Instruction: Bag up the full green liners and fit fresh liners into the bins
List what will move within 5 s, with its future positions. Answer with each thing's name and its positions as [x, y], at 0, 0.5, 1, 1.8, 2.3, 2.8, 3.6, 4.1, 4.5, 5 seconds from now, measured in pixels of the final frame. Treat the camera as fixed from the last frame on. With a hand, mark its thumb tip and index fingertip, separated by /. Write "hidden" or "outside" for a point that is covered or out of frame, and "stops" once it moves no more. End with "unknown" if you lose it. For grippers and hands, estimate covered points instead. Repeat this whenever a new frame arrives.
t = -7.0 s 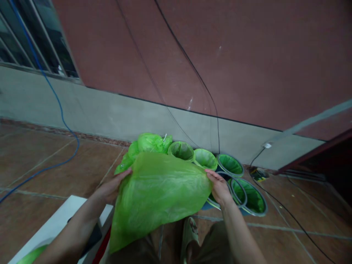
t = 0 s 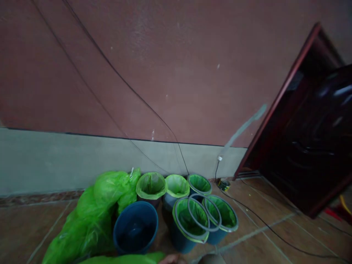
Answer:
green plastic bin liner: hidden [123, 221] [133, 191] [137, 212] [128, 216] [142, 213] [142, 224] [146, 217] [148, 219] [150, 211]

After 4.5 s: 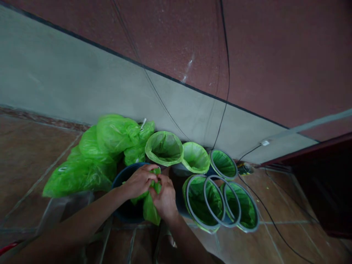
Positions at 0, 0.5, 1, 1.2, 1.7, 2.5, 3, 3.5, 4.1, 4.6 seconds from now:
green plastic bin liner: [151, 198] [154, 188] [150, 192] [137, 182] [139, 195] [138, 197] [143, 203] [147, 192] [147, 193] [148, 188]
right hand: [152, 188]/[154, 178] [166, 178]/[162, 177] [165, 181]/[162, 178] [158, 198]/[151, 200] [160, 206]/[157, 207] [176, 181]/[173, 187] [154, 185]/[162, 168] [171, 178]/[168, 183] [164, 177]/[164, 174] [170, 178]/[166, 181]

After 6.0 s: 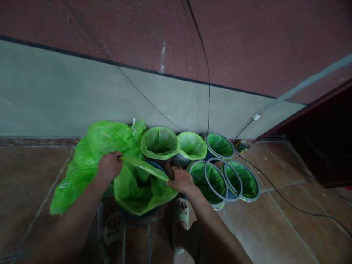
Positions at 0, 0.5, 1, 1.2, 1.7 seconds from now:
green plastic bin liner: [142, 187] [148, 188] [146, 189] [143, 193] [142, 197]
left hand: [119, 159]/[122, 156] [142, 162]/[144, 162] [123, 166]/[126, 166] [114, 164]/[115, 164] [130, 168]/[128, 169]
right hand: [168, 184]/[172, 170] [157, 177]/[160, 172] [173, 166]/[171, 167] [176, 178]/[176, 184] [159, 184]/[161, 167]

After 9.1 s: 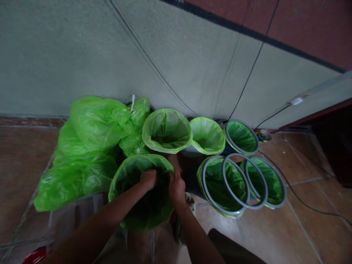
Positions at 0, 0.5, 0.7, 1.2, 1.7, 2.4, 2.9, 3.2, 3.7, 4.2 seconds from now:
green plastic bin liner: [142, 193] [141, 194] [140, 195] [138, 197] [140, 200] [143, 199] [143, 200] [141, 201] [144, 199] [150, 198]
blue plastic bin: [142, 198] [142, 200] [141, 200] [138, 202] [140, 204] [143, 204] [143, 205] [142, 205] [144, 204] [150, 202]
right hand: [171, 175]/[173, 170] [172, 162]/[168, 159] [165, 168]/[164, 161] [167, 171]/[165, 166] [155, 163]/[155, 161] [162, 160]/[160, 158] [158, 170]/[160, 159] [154, 163]/[152, 160] [162, 167]/[161, 163] [168, 163]/[167, 157]

